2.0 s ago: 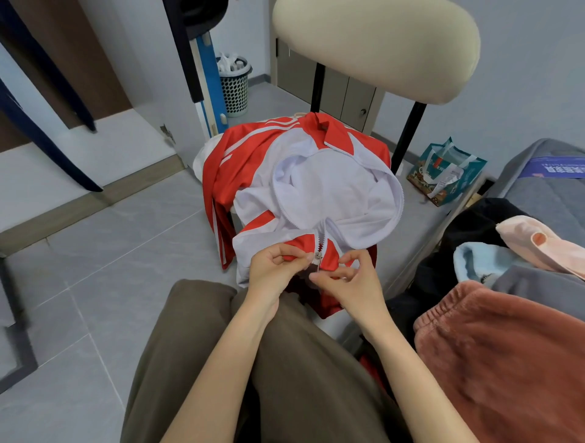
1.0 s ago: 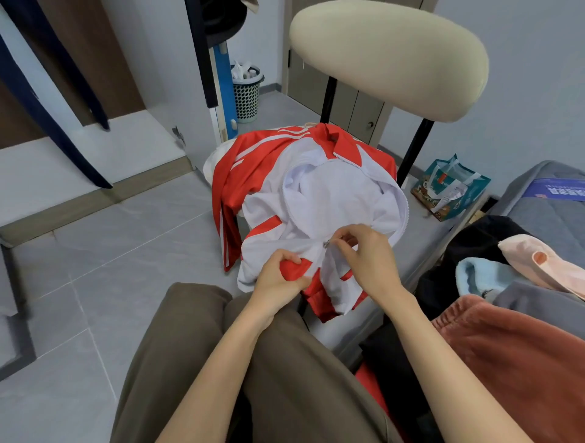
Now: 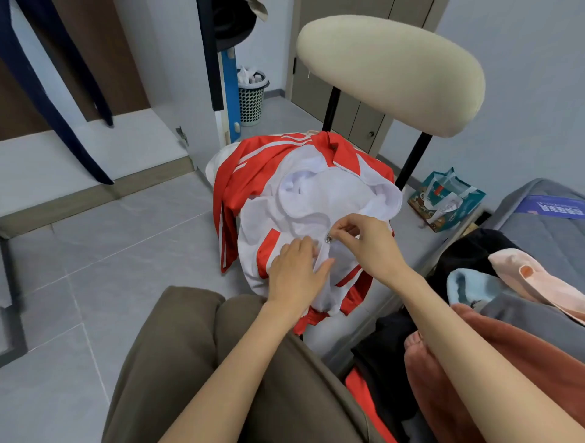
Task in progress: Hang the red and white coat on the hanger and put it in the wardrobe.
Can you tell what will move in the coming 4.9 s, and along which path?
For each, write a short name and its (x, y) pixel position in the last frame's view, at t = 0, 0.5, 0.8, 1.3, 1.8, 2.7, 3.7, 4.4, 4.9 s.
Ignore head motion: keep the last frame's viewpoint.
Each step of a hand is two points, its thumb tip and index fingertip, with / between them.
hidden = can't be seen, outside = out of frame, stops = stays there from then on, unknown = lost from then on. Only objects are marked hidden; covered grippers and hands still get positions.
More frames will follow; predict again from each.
red and white zip jacket: (306, 217) (310, 219) (307, 203) (315, 201) (319, 191) (322, 187) (312, 189) outside outside
pale pink plastic hanger: hidden hidden hidden (323, 119) (333, 102) (339, 82) (318, 110) outside outside
left hand: (330, 256)/(313, 255) (314, 266)/(300, 275) (340, 211)/(324, 225) (324, 223)/(305, 223) (326, 197)/(312, 200) (329, 181)/(314, 190) (298, 136)/(293, 138) outside outside
right hand: (335, 230)/(331, 234) (359, 181)/(353, 187) (347, 185)/(343, 190) (347, 154)/(343, 157) (357, 132)/(354, 135) (351, 109)/(350, 111) (338, 145)/(328, 143) outside outside

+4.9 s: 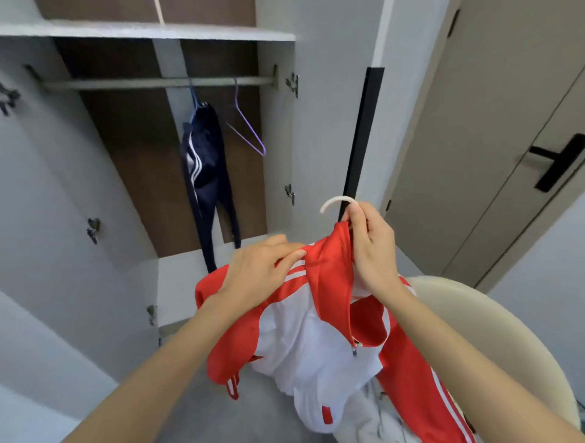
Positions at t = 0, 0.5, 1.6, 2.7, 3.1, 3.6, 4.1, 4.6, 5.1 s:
red and white zip jacket: (315, 329) (233, 273) (240, 288) (179, 237) (169, 216) (150, 203) (147, 184) (141, 194) (128, 177)
pale pink plastic hanger: (346, 203) (238, 160) (180, 149) (124, 114) (115, 89) (112, 83) (105, 74) (104, 87) (99, 84)
left hand: (300, 249)/(309, 249) (168, 181)/(179, 200) (171, 203)/(178, 183) (114, 125)/(110, 123) (87, 119)/(87, 111) (88, 124)/(84, 112) (92, 113)/(86, 101) (86, 125)/(82, 116) (111, 96)/(112, 87)
right hand: (353, 205)/(343, 225) (240, 141)/(239, 168) (155, 121)/(160, 153) (168, 128)/(182, 149) (141, 117)/(147, 136) (116, 109)/(115, 121) (110, 100)/(110, 107) (104, 119)/(101, 122) (147, 107)/(143, 104)

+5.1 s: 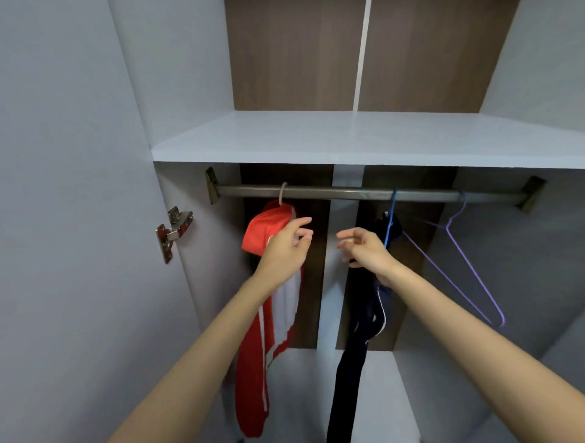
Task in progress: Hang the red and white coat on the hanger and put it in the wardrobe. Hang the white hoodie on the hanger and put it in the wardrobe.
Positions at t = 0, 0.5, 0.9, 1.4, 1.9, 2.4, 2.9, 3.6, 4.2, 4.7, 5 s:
purple wire hanger: (452, 256) (452, 256) (449, 257) (477, 260) (540, 381) outside hidden hidden hidden hidden hidden
left hand: (306, 233)/(308, 216) (401, 245)/(393, 225) (386, 242)/(386, 226) (400, 237)/(396, 220) (471, 338)/(470, 303) outside unknown
right hand: (343, 241)/(336, 235) (471, 260)/(477, 248) (450, 243)/(451, 228) (480, 232)/(475, 217) (552, 357)/(535, 338) outside unknown

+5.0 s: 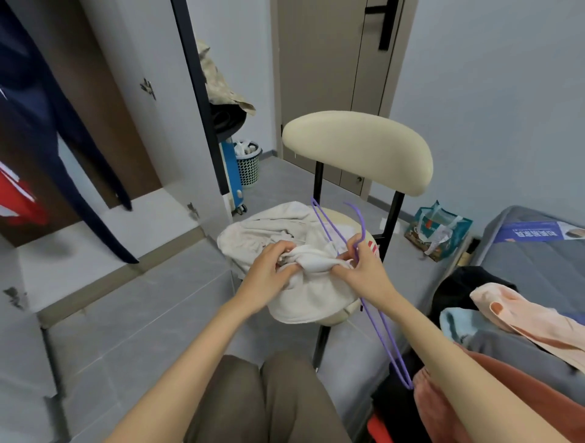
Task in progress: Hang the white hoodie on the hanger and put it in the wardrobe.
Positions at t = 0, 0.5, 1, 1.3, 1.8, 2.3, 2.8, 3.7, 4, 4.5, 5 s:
purple wire hanger: (361, 279) (392, 374) (363, 374) (360, 375) (362, 380) (361, 280) (336, 255) (372, 252) (385, 261) (382, 277) (370, 264)
white hoodie with red stripes: (292, 260) (298, 298) (297, 310) (297, 309) (298, 333) (299, 316) (291, 289) (298, 295) (294, 291) (298, 291) (303, 286)
left hand: (297, 264)/(298, 251) (317, 331)/(314, 319) (315, 364)/(310, 316) (301, 361)/(295, 345) (284, 393)/(299, 349) (288, 269)/(293, 252) (285, 243)/(281, 228) (275, 222)/(272, 224) (272, 200)/(271, 199) (272, 181)/(288, 172) (294, 208)/(289, 214)
right hand: (334, 268)/(350, 256) (342, 339)/(361, 320) (318, 360)/(339, 328) (328, 359)/(342, 340) (321, 356)/(354, 342) (337, 244)/(336, 257) (324, 245)/(322, 251) (376, 220)/(366, 223) (400, 220)/(387, 232) (389, 229)/(375, 233) (392, 218)/(381, 217)

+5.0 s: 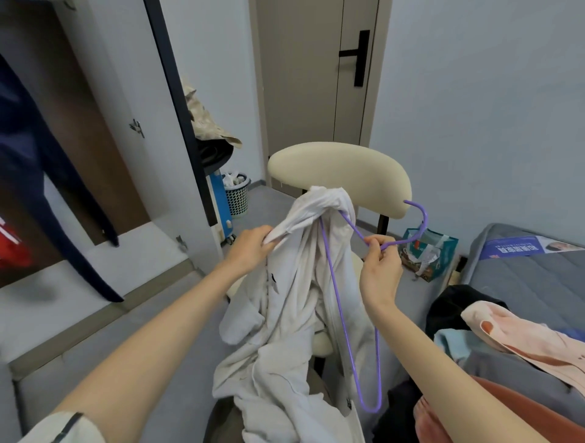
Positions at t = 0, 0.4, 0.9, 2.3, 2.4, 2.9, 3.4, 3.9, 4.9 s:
purple wire hanger: (356, 288) (362, 300) (362, 302) (304, 303) (300, 300) (317, 289) (308, 300) (311, 294) (274, 252)
white hoodie with red stripes: (292, 315) (299, 331) (299, 340) (293, 339) (291, 338) (276, 342) (278, 336) (283, 332) (285, 321)
left hand: (280, 236)/(275, 242) (302, 295)/(312, 288) (287, 298)/(271, 290) (253, 320)/(230, 332) (251, 322)/(235, 336) (233, 297)/(238, 299) (257, 256)/(258, 254) (290, 280)/(285, 256) (247, 263)/(241, 279)
right hand: (375, 241)/(364, 241) (368, 263)/(356, 264) (354, 274)/(343, 283) (311, 278)/(313, 290) (308, 276)/(309, 288) (319, 252)/(321, 268) (304, 262)/(304, 274) (311, 262)/(311, 272) (335, 271)/(355, 264)

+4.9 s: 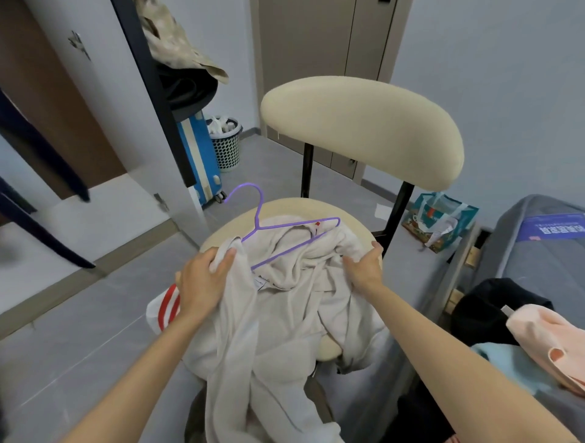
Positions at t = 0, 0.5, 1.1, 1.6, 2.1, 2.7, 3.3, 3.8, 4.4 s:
purple wire hanger: (265, 239) (257, 252) (262, 213) (289, 226) (282, 229) (277, 208) (279, 218) (279, 218) (290, 227)
white hoodie with red stripes: (279, 320) (275, 325) (283, 316) (297, 299) (295, 303) (292, 288) (289, 306) (289, 307) (285, 318)
left hand: (228, 247)/(222, 267) (223, 246)/(213, 279) (229, 207)/(229, 223) (273, 248)/(264, 227) (278, 268)/(258, 254) (269, 244)/(264, 225) (264, 326)/(253, 307) (248, 282)/(257, 258) (288, 260)/(291, 265)
right hand: (344, 255)/(369, 246) (389, 221)/(383, 224) (343, 241)/(348, 252) (311, 263)/(311, 237) (316, 250)/(294, 235) (295, 250)/(292, 236) (317, 338)/(321, 331) (336, 314)/(343, 320) (322, 225)/(318, 237)

